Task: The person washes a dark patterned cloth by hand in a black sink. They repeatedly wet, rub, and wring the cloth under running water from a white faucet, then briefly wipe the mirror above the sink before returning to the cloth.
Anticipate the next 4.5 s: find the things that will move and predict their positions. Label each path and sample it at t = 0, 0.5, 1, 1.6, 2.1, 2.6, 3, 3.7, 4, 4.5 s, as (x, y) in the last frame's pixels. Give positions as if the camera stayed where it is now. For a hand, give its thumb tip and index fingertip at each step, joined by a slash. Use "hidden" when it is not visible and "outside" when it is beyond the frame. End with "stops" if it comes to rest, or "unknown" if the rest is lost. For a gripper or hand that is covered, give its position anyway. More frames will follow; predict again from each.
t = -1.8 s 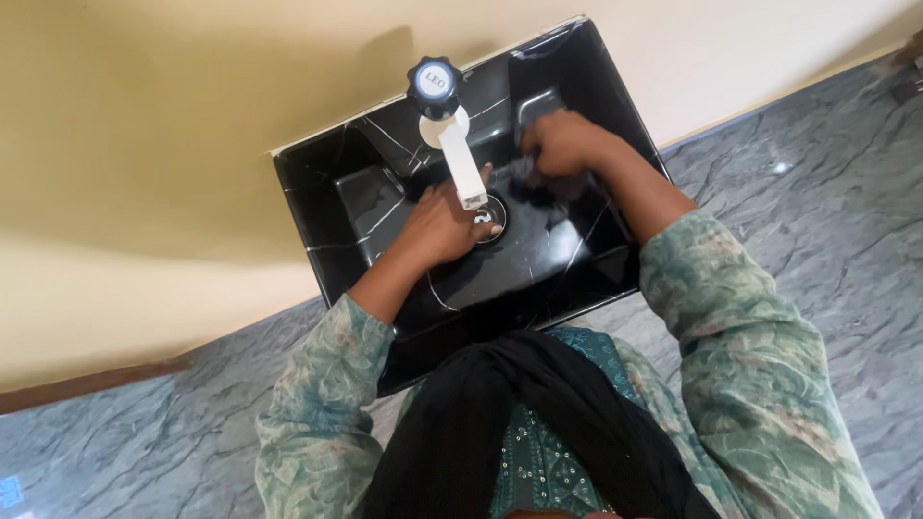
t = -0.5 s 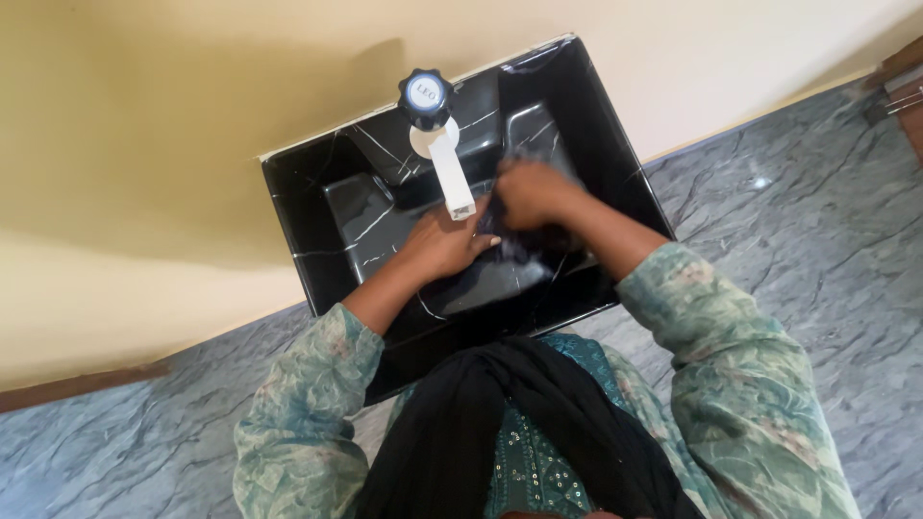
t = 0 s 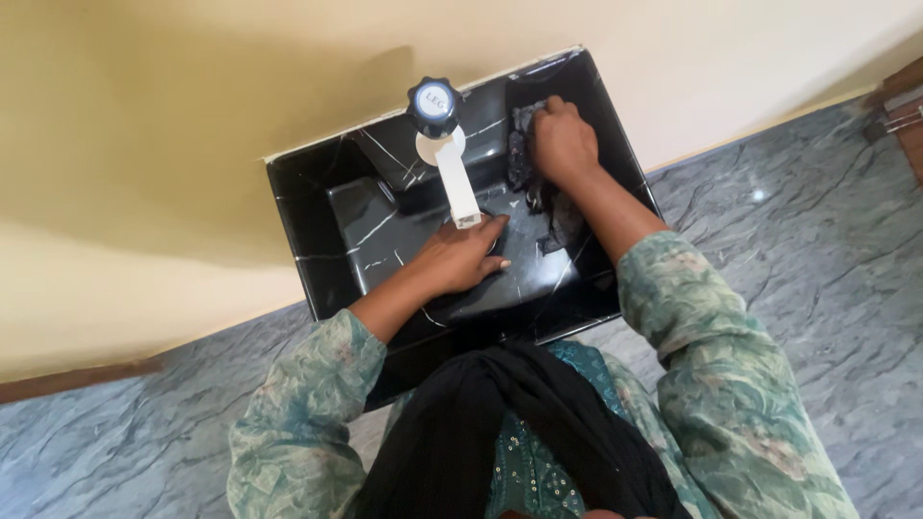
dark patterned cloth: (529, 173) (531, 216) (455, 231) (531, 202) (446, 236) (480, 225) (528, 200) (449, 234) (415, 164) (443, 194)
left hand: (504, 265)/(503, 216) (498, 261)/(493, 207) (432, 224)/(428, 212) (483, 230)/(503, 200) (416, 237)/(416, 225) (437, 247)/(434, 234) (487, 250)/(502, 224) (407, 243)/(413, 223) (389, 169)/(390, 146) (428, 215)/(431, 191)
right hand: (539, 136)/(540, 131) (526, 201)/(545, 185) (463, 251)/(447, 207) (541, 180)/(533, 174) (458, 278)/(429, 224) (531, 230)/(501, 213) (548, 174)/(542, 164) (511, 207)/(495, 194) (487, 166)/(463, 128) (484, 174)/(477, 150)

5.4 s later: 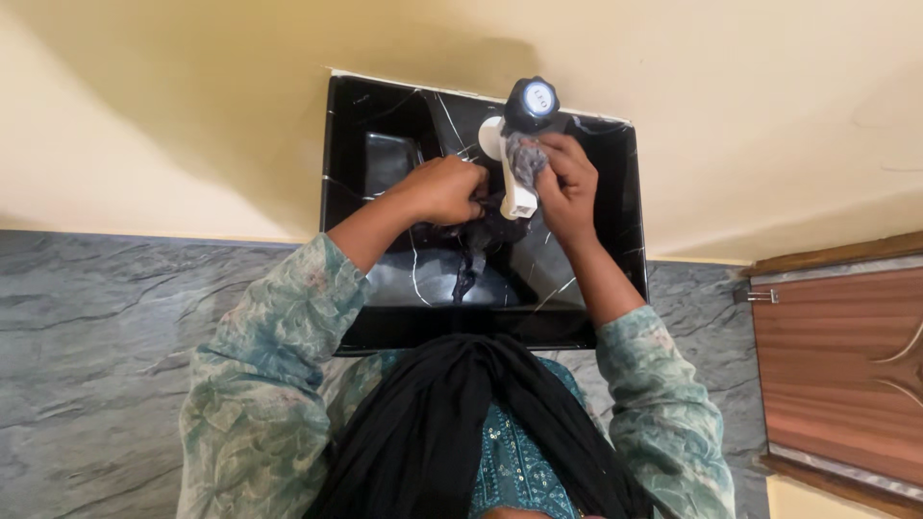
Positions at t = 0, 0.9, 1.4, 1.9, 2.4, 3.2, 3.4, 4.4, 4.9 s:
dark patterned cloth: (500, 209) (538, 197) (508, 165) (493, 176) (517, 192) (538, 179) (547, 144) (541, 121) (534, 114)
left hand: (476, 217)/(477, 198) (513, 209)/(523, 185) (502, 160)/(503, 139) (485, 158)/(489, 136) (497, 191)/(511, 177) (466, 140)/(473, 128) (473, 120)/(470, 104) (505, 126)/(513, 101) (492, 119)/(494, 105)
right hand: (540, 165)/(527, 147) (560, 203)/(556, 183) (542, 175)/(539, 151) (539, 167)/(540, 143) (545, 198)/(540, 173) (608, 157)/(608, 136) (592, 151)/(606, 107) (554, 128)/(560, 86) (564, 103)/(546, 81)

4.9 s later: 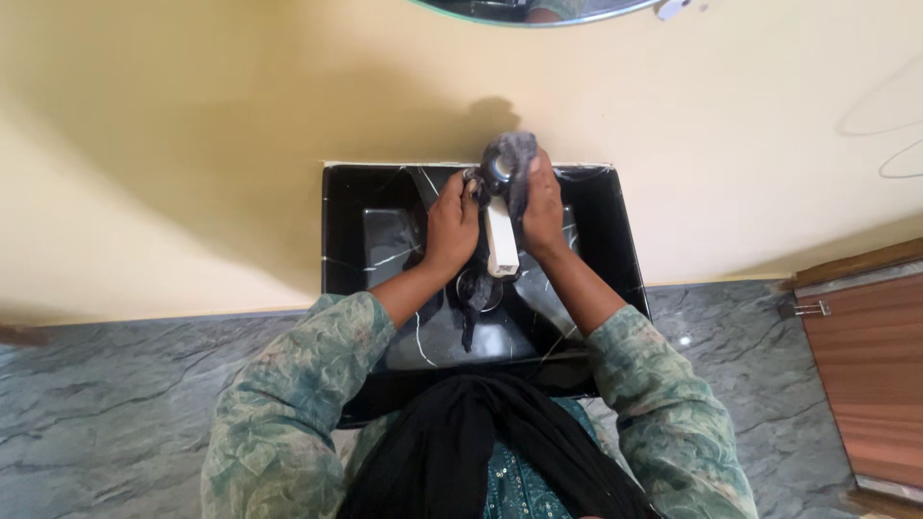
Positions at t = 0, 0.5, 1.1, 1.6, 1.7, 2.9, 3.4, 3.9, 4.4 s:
dark patterned cloth: (511, 176) (508, 175) (528, 193) (481, 227) (481, 226) (494, 190) (515, 187) (508, 169) (527, 196)
left hand: (473, 186)/(473, 172) (475, 171)/(474, 147) (467, 169)/(474, 152) (474, 172)/(478, 169) (474, 172)/(478, 170) (469, 171)/(477, 145) (493, 187)/(479, 161) (495, 192)/(500, 167) (482, 175)/(477, 157)
right hand: (535, 164)/(517, 146) (511, 180)/(512, 150) (549, 172)/(547, 150) (525, 185)/(517, 160) (531, 182)/(524, 154) (501, 204)/(486, 163) (547, 170)/(534, 154) (523, 177)/(521, 143) (547, 159)/(537, 147)

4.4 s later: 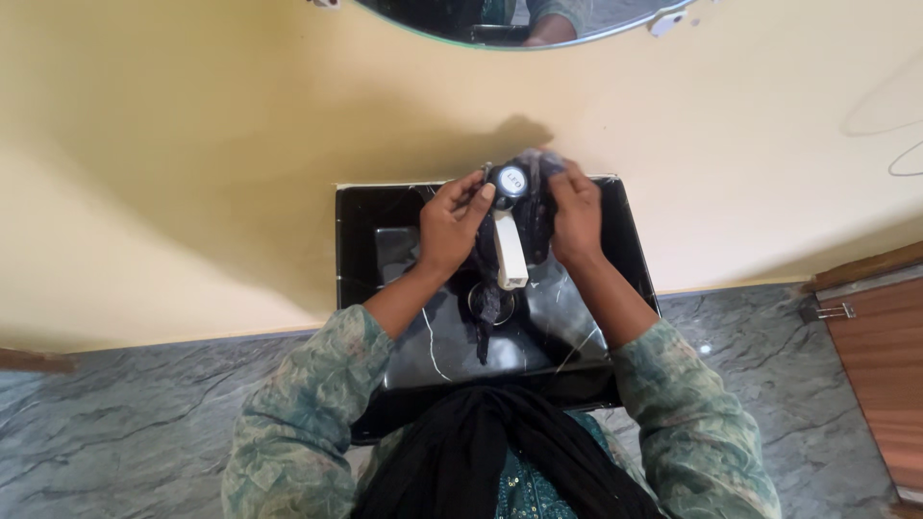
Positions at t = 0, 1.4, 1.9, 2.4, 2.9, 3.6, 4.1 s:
dark patterned cloth: (532, 209) (511, 200) (528, 205) (528, 181) (532, 192) (525, 197) (513, 187)
right hand: (550, 173)/(540, 161) (509, 215)/(514, 148) (543, 221)/(525, 156) (541, 182)/(539, 146) (549, 174)/(525, 166) (537, 181)/(518, 173) (525, 202)/(516, 176)

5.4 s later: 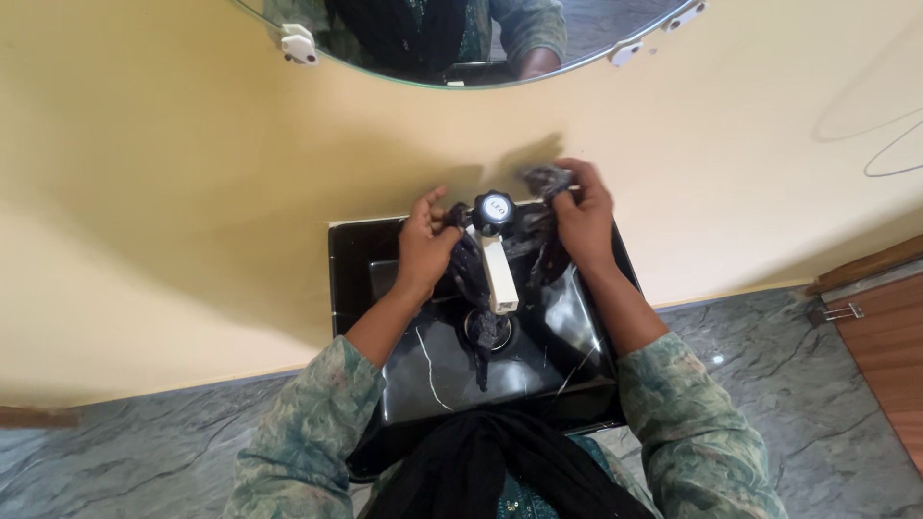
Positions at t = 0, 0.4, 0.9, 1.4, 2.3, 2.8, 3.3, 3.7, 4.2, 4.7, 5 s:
dark patterned cloth: (528, 231) (488, 214) (515, 239) (480, 258) (477, 265) (488, 228) (504, 226) (496, 216) (507, 221) (477, 271) (514, 231)
left hand: (459, 231)/(447, 192) (485, 238)/(484, 211) (470, 230)/(458, 185) (476, 221)/(463, 212) (469, 239)/(453, 215) (477, 249)/(472, 230) (483, 236)/(467, 221) (490, 234)/(478, 192) (472, 225)/(471, 195) (462, 230)/(462, 209) (451, 223)/(440, 196)
right hand: (555, 190)/(554, 170) (506, 222)/(489, 196) (525, 205)/(516, 196) (513, 213)/(508, 212) (511, 229)/(515, 222) (499, 237)/(500, 232) (522, 223)/(523, 217) (514, 209)/(495, 190) (532, 208)/(514, 192) (519, 203)/(496, 217) (540, 216)/(527, 179)

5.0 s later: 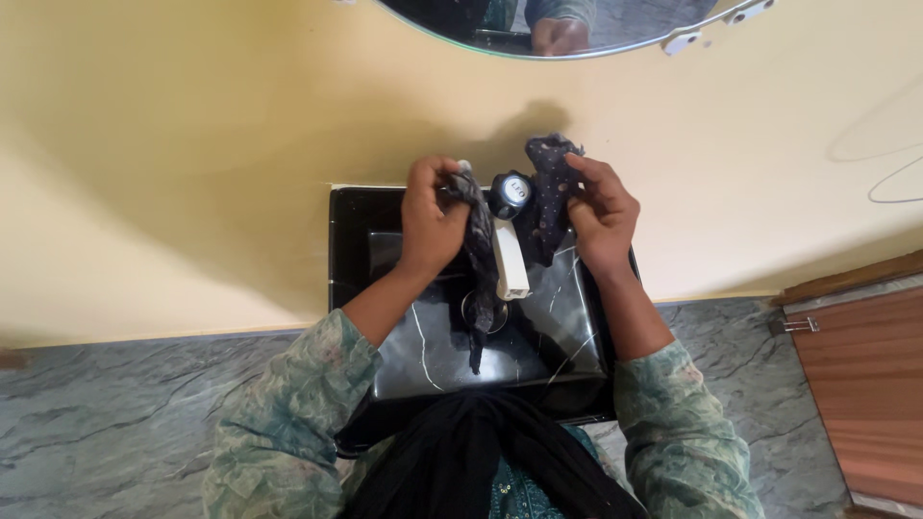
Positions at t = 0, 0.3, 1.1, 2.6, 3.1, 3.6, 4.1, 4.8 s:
dark patterned cloth: (537, 216) (513, 197) (517, 204) (534, 215) (509, 185) (534, 200) (502, 196) (517, 191)
left hand: (470, 199)/(463, 169) (485, 224)/(483, 185) (494, 221)/(483, 178) (474, 203)/(471, 179) (495, 205)/(485, 179) (475, 187)/(481, 190) (479, 196)/(480, 198) (515, 223)/(500, 211)
right hand: (566, 203)/(560, 163) (543, 223)/(523, 172) (547, 199)/(545, 164) (557, 187)/(560, 167) (523, 193)/(520, 164) (562, 179)/(561, 166) (526, 188)/(520, 170) (536, 187)/(521, 175)

